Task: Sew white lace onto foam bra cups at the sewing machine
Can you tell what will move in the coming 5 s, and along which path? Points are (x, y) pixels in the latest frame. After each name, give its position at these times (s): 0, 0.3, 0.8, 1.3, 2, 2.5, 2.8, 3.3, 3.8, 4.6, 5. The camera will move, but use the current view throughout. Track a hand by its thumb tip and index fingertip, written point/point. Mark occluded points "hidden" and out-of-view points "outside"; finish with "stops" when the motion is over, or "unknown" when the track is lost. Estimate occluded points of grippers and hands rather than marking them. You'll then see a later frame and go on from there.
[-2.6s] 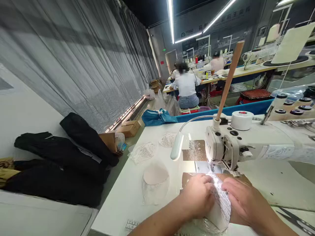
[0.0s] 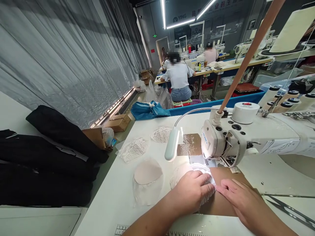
foam bra cup with white lace: (193, 180) (193, 179) (191, 169) (188, 159) (193, 174) (197, 186) (197, 186) (197, 185) (197, 184) (195, 166) (193, 163)
left hand: (209, 195)/(215, 188) (207, 196)/(213, 184) (203, 183)/(211, 176) (200, 170)/(206, 166) unknown
right hand: (231, 197)/(216, 192) (233, 198)/(215, 190) (224, 186)/(213, 183) (222, 176)/(205, 168) (219, 178)/(206, 173) (219, 179)/(209, 177) (218, 178)/(209, 178) (220, 181)/(209, 178) (222, 178)/(208, 172) (221, 179)/(207, 170) (220, 178)/(208, 169)

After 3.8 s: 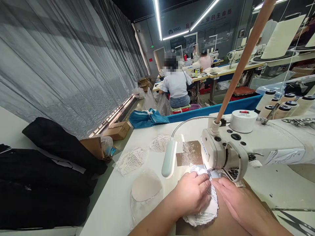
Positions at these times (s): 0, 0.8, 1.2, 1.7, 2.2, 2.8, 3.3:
foam bra cup with white lace: (201, 199) (196, 177) (194, 174) stops
left hand: (211, 197)/(212, 183) (206, 186)/(210, 179) (207, 187)/(209, 180) (209, 194)/(212, 187) (210, 191)/(211, 183) (210, 188)/(211, 179) (209, 192)/(212, 188)

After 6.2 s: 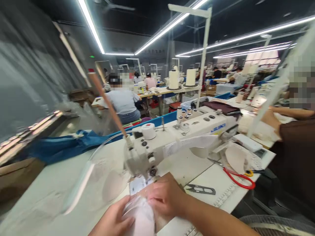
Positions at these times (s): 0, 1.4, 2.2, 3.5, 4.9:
foam bra cup with white lace: (139, 216) outside (139, 232) (134, 225) (133, 222)
right hand: (151, 204)/(153, 206) (151, 214)/(152, 217) (153, 204)/(146, 198) (157, 195)/(152, 199) (161, 194)/(150, 195)

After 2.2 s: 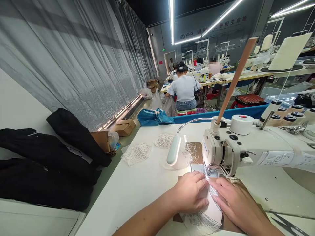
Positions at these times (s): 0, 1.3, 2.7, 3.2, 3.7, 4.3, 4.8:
foam bra cup with white lace: (205, 207) (200, 199) (199, 197) (198, 192) (198, 191) (199, 186) (198, 179)
left hand: (209, 205)/(210, 186) (212, 206)/(208, 191) (207, 193)/(203, 189) (206, 187)/(206, 186) (204, 191)/(211, 184) (205, 187)/(212, 180) (203, 181)/(208, 174)
right hand: (216, 193)/(208, 183) (222, 189)/(213, 187) (225, 190)/(211, 183) (223, 191)/(210, 185) (224, 189)/(210, 180) (224, 190)/(210, 181) (220, 187)/(208, 179)

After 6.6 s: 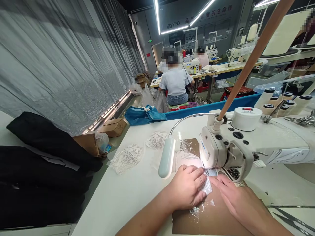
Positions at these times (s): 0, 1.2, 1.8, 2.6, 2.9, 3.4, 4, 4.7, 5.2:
foam bra cup with white lace: (192, 174) (190, 172) (191, 172) (188, 163) (187, 163) (188, 179) (189, 181) (185, 181) (198, 189)
left hand: (208, 195)/(208, 177) (208, 197)/(207, 191) (210, 194)/(212, 186) (202, 179)/(204, 174) (204, 185)/(201, 171) (211, 202)/(206, 190) (195, 210)/(204, 200) (194, 180)/(192, 187) (200, 198)/(200, 199)
right hand: (227, 190)/(210, 178) (226, 196)/(209, 190) (229, 197)/(212, 192) (225, 188)/(208, 178) (224, 189)/(208, 179) (226, 189)/(213, 180) (223, 193)/(211, 188) (200, 186)/(200, 188) (229, 230)/(217, 218)

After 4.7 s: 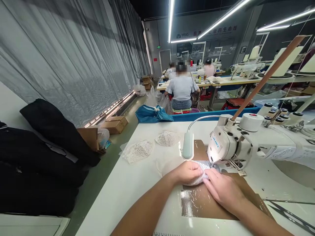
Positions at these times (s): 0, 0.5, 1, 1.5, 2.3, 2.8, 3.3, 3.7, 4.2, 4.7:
foam bra cup with white lace: (194, 173) (205, 181) (203, 180) (200, 173) (195, 161) (208, 197) (207, 206) (211, 211) (212, 217) (216, 216)
black thread snips: (292, 217) (292, 217) (292, 217) (292, 217) (292, 217) (276, 206) (259, 196) (232, 192) (221, 195) (228, 195)
left hand: (202, 172)/(200, 179) (207, 187)/(208, 188) (214, 192)/(214, 187) (211, 184)/(214, 180) (202, 172)/(205, 164) (210, 215)/(214, 212) (207, 194)/(205, 181) (214, 196)/(212, 192) (218, 201)/(212, 203) (195, 198)/(200, 186)
right hand: (208, 177)/(207, 180) (232, 214)/(221, 205) (231, 205)/(222, 199) (226, 194)/(221, 195) (230, 188)/(217, 179) unknown

